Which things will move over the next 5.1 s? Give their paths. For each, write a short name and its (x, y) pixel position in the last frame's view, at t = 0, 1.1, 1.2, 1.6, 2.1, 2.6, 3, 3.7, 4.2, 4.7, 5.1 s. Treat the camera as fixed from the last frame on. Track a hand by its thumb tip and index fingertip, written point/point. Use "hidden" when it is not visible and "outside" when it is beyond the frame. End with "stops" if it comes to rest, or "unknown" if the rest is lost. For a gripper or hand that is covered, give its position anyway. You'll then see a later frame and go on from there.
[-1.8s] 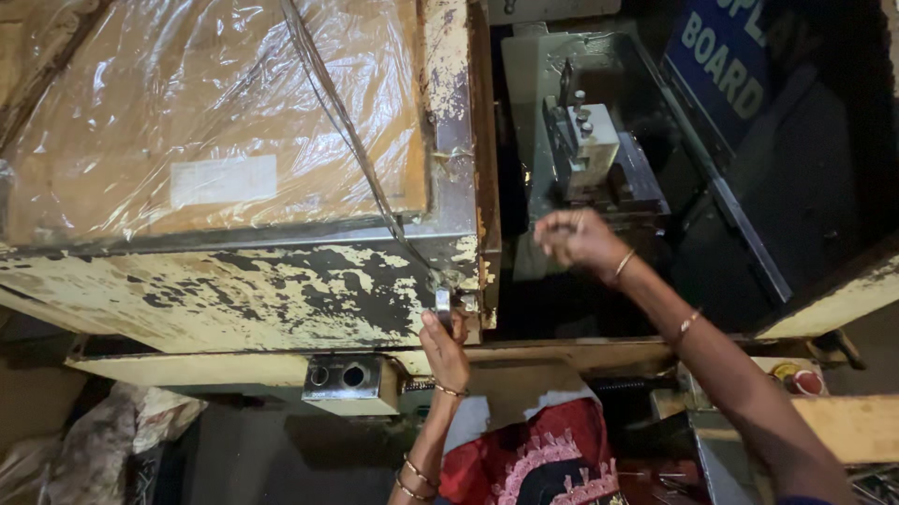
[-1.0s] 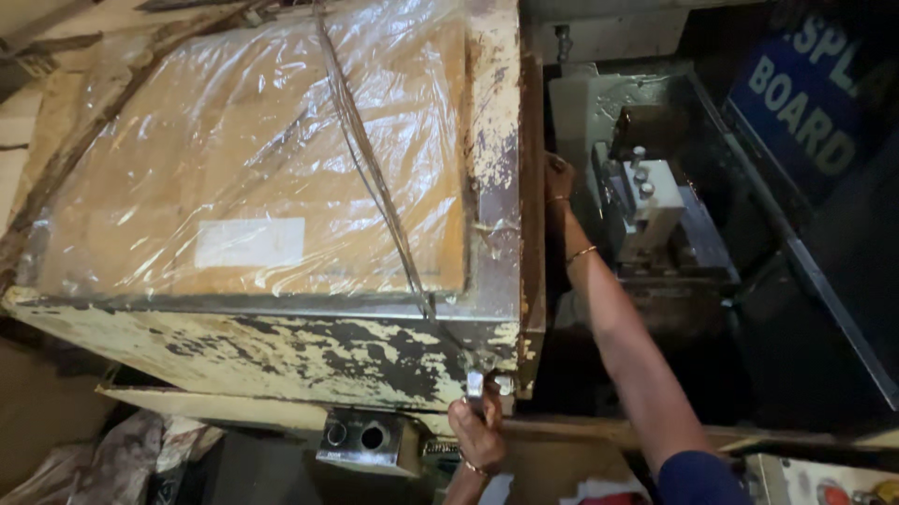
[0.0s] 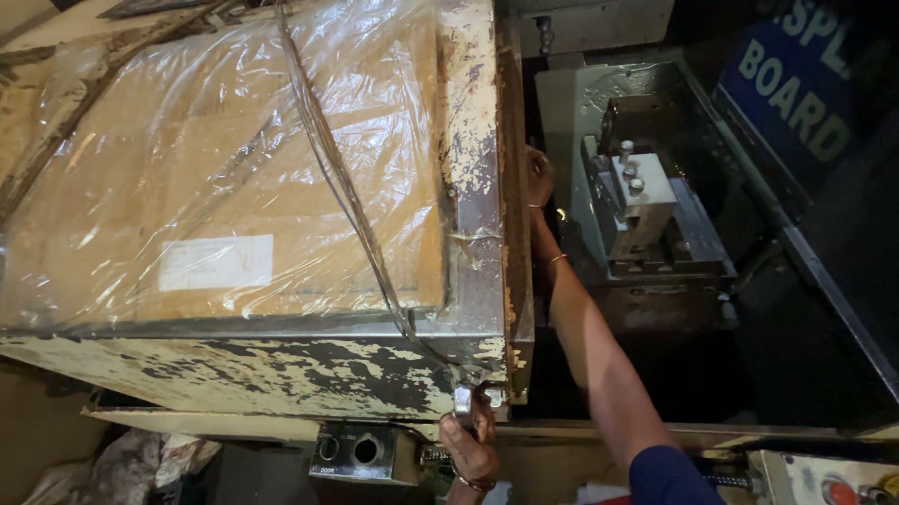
steel pin: hidden hidden hidden hidden hidden (550, 154) (561, 156) (581, 158) (546, 170) stops
left hand: (445, 421)/(478, 421) (454, 421)/(487, 426) (445, 423)/(484, 423) (450, 420)/(484, 419) (449, 420)/(485, 427) (444, 418)/(476, 421) (443, 418)/(479, 417) (449, 419)/(483, 421) (486, 438)/(490, 424) (337, 450)/(332, 445) (333, 432)/(341, 458)
right hand: (541, 156)/(528, 150) (549, 150)/(536, 144) (538, 145)/(530, 145) (537, 163)/(532, 157) (544, 150)/(527, 153) (572, 137)/(558, 138) (566, 132)/(540, 146) (557, 143)/(553, 143) (532, 167)/(537, 149) (530, 165)/(525, 156) (531, 177)/(528, 151)

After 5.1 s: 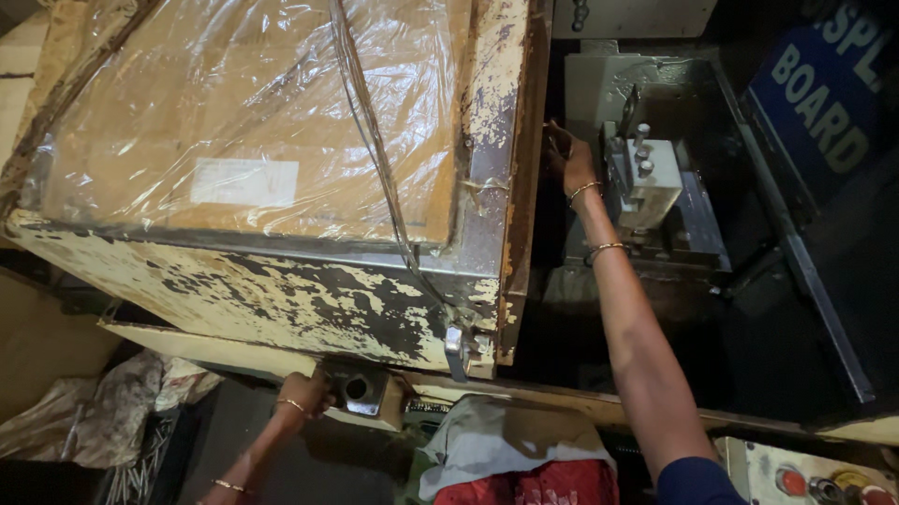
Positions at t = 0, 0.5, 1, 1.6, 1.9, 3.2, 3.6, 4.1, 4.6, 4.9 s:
sliding machine door with plastic-covered panel: (260, 168) (260, 168) (393, 200) (500, 205) (581, 189) (588, 193) stops
steel pin: (556, 142) (560, 144) (705, 325) hidden hidden outside hidden hidden hidden hidden
black rotary switch knob: (323, 380) (334, 387) hidden hidden hidden hidden hidden (326, 399) stops
left hand: (324, 367)/(328, 391) (340, 404)/(330, 389) (445, 351)/(441, 349) (566, 384)/(568, 379) (685, 387)/(679, 387) (748, 477)/(745, 446) (738, 490)/(738, 452) (595, 271)/(563, 191) (527, 182)/(475, 108) (532, 181)/(478, 107)
right hand: (544, 149)/(546, 124) (550, 150)/(552, 130) (690, 337)/(707, 330) (821, 502)/(844, 498) (836, 481)/(855, 482) outside outside (703, 322)/(732, 251) (580, 167)/(635, 80) (581, 168)/(634, 80)

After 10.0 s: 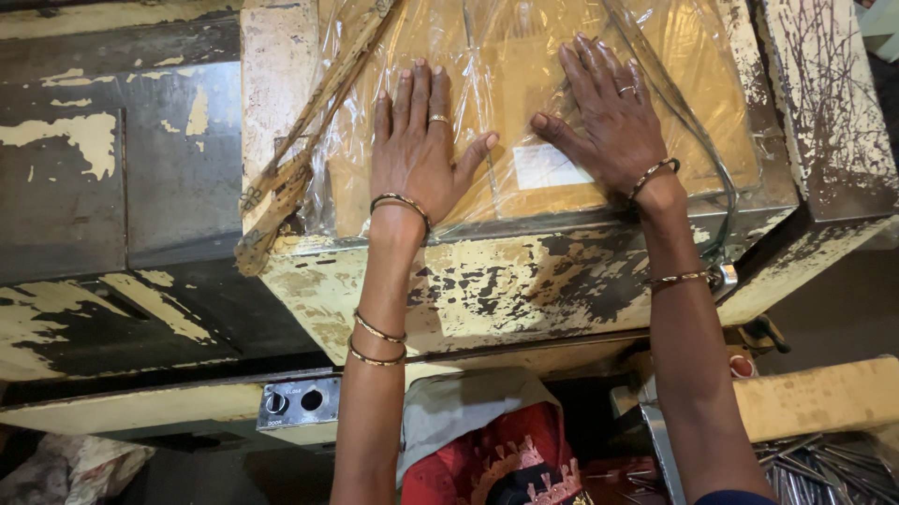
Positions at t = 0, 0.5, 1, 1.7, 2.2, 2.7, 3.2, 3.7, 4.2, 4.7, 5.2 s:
sliding machine door with plastic-covered panel: (520, 161) (520, 161) (520, 161) (520, 161) (520, 161) (520, 161) (520, 161) (520, 161) (520, 161) (547, 179) (418, 152)
right hand: (535, 125)/(567, 48) (535, 125)/(567, 48) (534, 123)/(567, 48) (533, 123)/(568, 47) (534, 122)/(566, 45) (535, 122)/(567, 44) (535, 124)/(570, 47) (753, 273)/(759, 217) (756, 480)/(761, 457) (732, 455)/(745, 451) (807, 503)/outside

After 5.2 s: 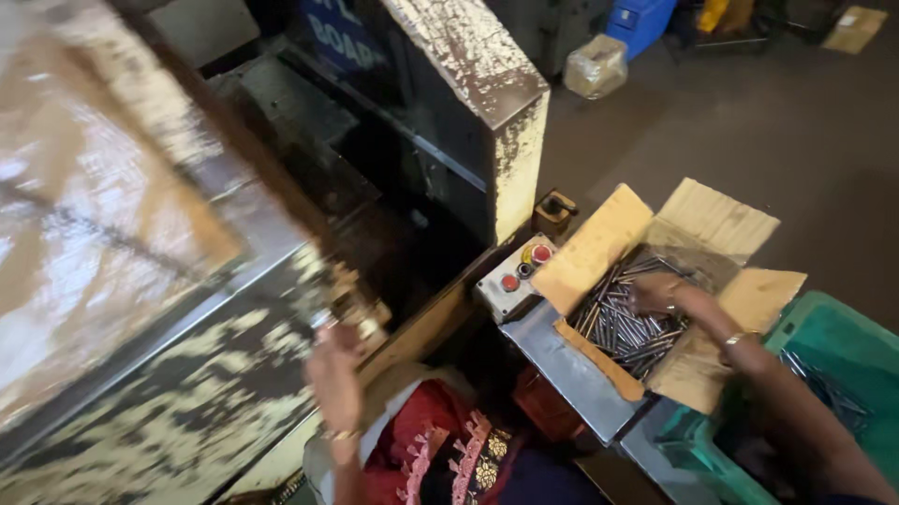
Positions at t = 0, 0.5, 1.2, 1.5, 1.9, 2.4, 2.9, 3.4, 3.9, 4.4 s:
sliding machine door with plastic-covered panel: (112, 281) outside outside outside outside outside outside outside outside outside
steel pin: hidden (531, 254) (220, 239) (158, 197) (145, 191) hidden hidden hidden hidden hidden
left hand: (320, 322)/(349, 354) (153, 451)/(217, 447) (155, 444)/(205, 446) (157, 452)/(201, 460) (151, 454)/(194, 457) (141, 460)/(190, 463) (149, 459)/(194, 462) (141, 461)/(182, 467) outside outside
right hand: (632, 308)/(649, 308) (540, 257)/(523, 251) (203, 241)/(205, 252) (147, 195)/(150, 193) (150, 181)/(143, 184) (175, 180)/(154, 190) (141, 177)/(130, 193) (162, 173)/(158, 174) (171, 183)/(169, 187) (154, 196)/(146, 204)

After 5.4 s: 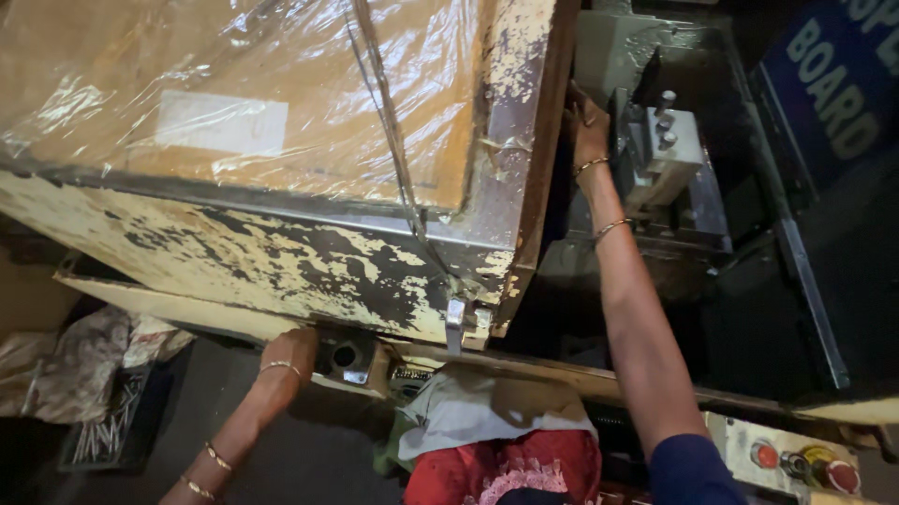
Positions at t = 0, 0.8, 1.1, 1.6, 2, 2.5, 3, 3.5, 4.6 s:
sliding machine door with plastic-covered panel: (242, 123) (392, 169) (453, 154) (531, 145) (601, 143) (608, 156) stops
black rotary switch knob: (312, 349) hidden hidden hidden hidden hidden hidden (298, 364) (298, 364)
left hand: (307, 345)/(305, 343) (449, 301)/(433, 312) (536, 319)/(530, 328) (790, 361)/(740, 360) (861, 368)/(814, 369) (771, 418)/(763, 379) (591, 133)/(532, 45) (566, 126)/(505, 40) (559, 124)/(488, 49)
right hand: (564, 104)/(565, 83) (783, 424)/(822, 431) (807, 451)/(842, 458) outside outside outside (675, 156)/(730, 98) (605, 98)/outside (602, 106)/(688, 9)

